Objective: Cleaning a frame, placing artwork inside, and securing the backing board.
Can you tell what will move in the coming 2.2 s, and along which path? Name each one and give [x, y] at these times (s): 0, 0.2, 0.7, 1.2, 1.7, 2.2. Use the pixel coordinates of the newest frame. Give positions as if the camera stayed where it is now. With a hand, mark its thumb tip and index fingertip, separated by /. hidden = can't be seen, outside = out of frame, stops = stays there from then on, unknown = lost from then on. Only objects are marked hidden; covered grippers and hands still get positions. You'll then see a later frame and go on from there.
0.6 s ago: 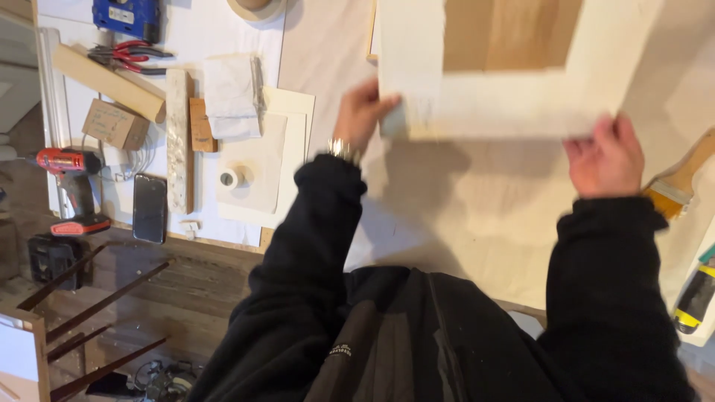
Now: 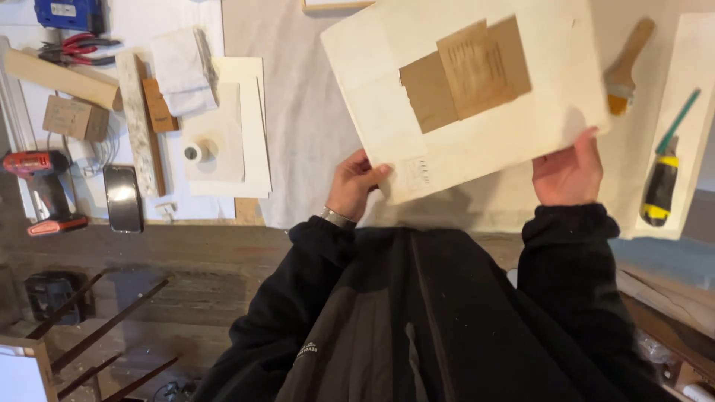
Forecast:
cream backing board with brown paper patch: [467, 78] [473, 132] [442, 149] [429, 145] [432, 145] [439, 138]
wide wooden-handled brush: [623, 73] [623, 73] [623, 73] [623, 73] outside hidden
left hand: [389, 174]/[393, 160] [380, 222]/[398, 196] [385, 181]/[386, 159] [373, 161]/[373, 144] [370, 135]/[367, 150] [378, 132]/[375, 149]
right hand: [590, 131]/[567, 112] [564, 144]/[566, 119] [545, 145]/[547, 135] [627, 93]/[657, 94] outside outside

